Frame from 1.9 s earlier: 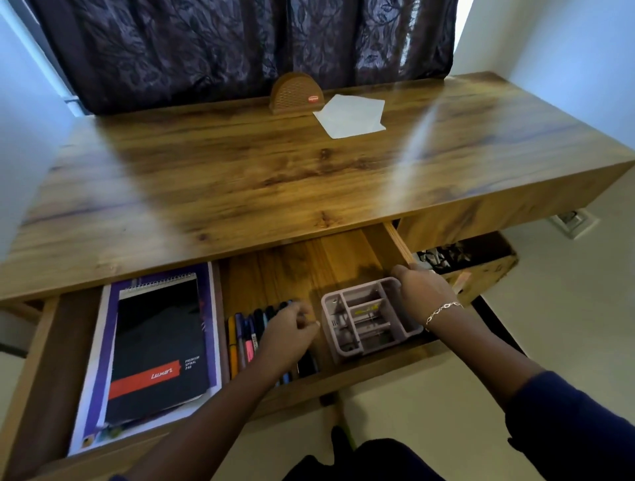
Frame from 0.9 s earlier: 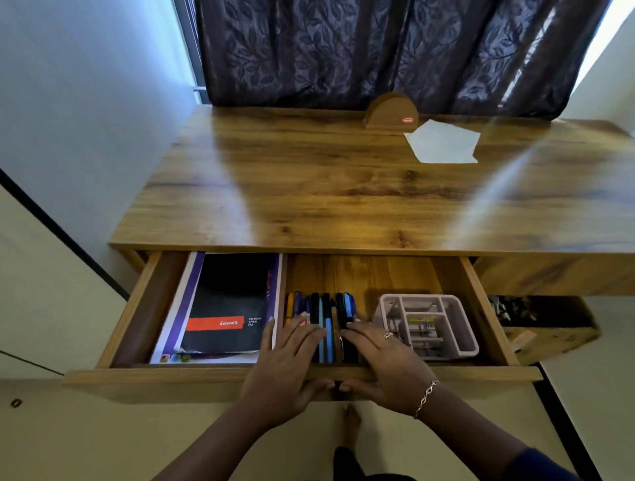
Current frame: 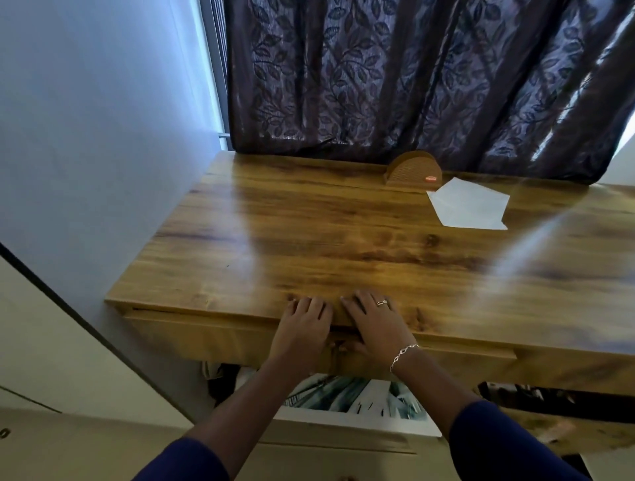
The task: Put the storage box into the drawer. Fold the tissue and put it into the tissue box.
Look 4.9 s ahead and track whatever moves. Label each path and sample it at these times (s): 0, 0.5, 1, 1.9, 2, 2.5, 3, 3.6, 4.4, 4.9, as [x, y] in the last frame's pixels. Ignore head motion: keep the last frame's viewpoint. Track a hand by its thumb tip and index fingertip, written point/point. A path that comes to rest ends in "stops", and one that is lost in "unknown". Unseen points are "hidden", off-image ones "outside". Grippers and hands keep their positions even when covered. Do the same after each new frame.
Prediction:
white paper tissues: [469, 205] [469, 205] [469, 205] [470, 202] [469, 204] [458, 217] [458, 225] [464, 215] [451, 233] [455, 228]
left hand: [326, 333]/[325, 306] [329, 352]/[325, 321] [389, 278]/[378, 265] [467, 223]/[462, 208] [472, 222]/[466, 206] [478, 231]/[470, 214] [491, 229]/[469, 221] [435, 211]/[437, 209] [437, 204]/[424, 207] [441, 204]/[440, 200]
right hand: [348, 352]/[344, 303] [343, 347]/[344, 312] [384, 293]/[385, 288] [518, 216]/[514, 212] [519, 208]/[517, 203] [505, 196]/[503, 197] [489, 205]/[488, 206] [502, 191]/[507, 188] [487, 211]/[487, 211] [484, 206]/[486, 201]

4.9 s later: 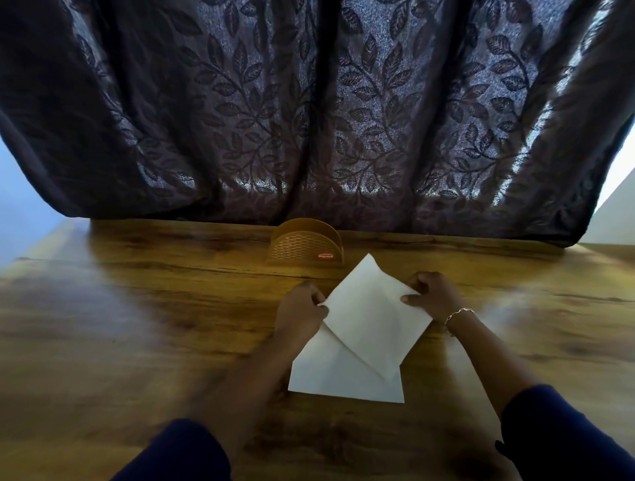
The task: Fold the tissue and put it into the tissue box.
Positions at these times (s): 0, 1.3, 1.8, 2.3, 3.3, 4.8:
white paper tissues: [365, 325] [349, 347] [349, 348] [354, 303] [356, 327] [338, 320]
left hand: [326, 304]/[323, 299] [295, 303]/[296, 308] [326, 314]/[306, 302] [319, 281]/[323, 259] [324, 335]/[319, 318] [317, 304]/[311, 297]
right hand: [400, 298]/[403, 290] [380, 325]/[379, 316] [377, 325]/[378, 317] [373, 300]/[381, 276] [390, 275]/[387, 270] [376, 267]/[365, 259]

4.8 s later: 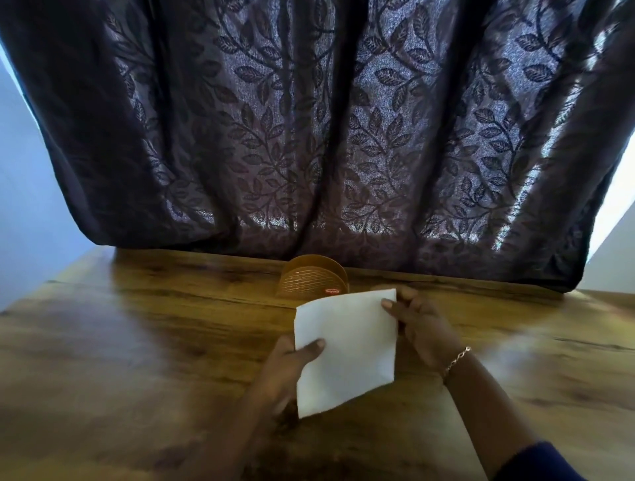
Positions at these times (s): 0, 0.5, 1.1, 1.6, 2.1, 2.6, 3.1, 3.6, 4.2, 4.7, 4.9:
white paper tissues: [345, 349] [351, 337] [322, 337] [335, 343] [361, 368] [331, 382] [349, 383] [348, 385] [344, 370] [317, 326] [319, 297]
left hand: [325, 335]/[320, 329] [330, 347]/[327, 336] [320, 351]/[326, 339] [319, 361]/[323, 349] [325, 386]/[333, 343] [323, 394]/[333, 362] [322, 395]/[326, 364] [318, 397]/[322, 362] [307, 380]/[298, 317] [282, 336]/[287, 319] [279, 311]/[280, 290]
right hand: [380, 302]/[371, 295] [374, 310]/[367, 306] [350, 350]/[328, 336] [367, 318]/[360, 322] [376, 327]/[373, 324] [352, 367]/[335, 348] [333, 420]/[308, 391] [322, 427]/[314, 389] [350, 347]/[338, 352] [335, 340]/[333, 323] [339, 309]/[339, 296]

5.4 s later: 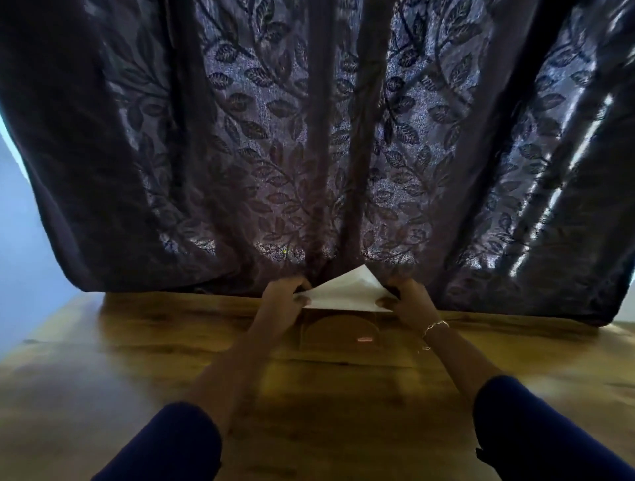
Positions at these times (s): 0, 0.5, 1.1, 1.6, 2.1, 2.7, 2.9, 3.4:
white paper tissues: [350, 293] [342, 307] [345, 307] [336, 321] [177, 389] outside outside outside
brown semicircular tissue holder: [340, 327] [340, 327] [343, 333] [335, 349] [186, 427] outside outside outside
left hand: [306, 297]/[307, 290] [296, 309]/[299, 301] [340, 350]/[301, 298] [321, 355]/[304, 319] [164, 457]/[136, 422] outside outside outside
right hand: [378, 300]/[381, 286] [385, 322]/[371, 313] [355, 344]/[360, 293] [349, 350]/[346, 310] [216, 407]/[195, 358] outside outside outside

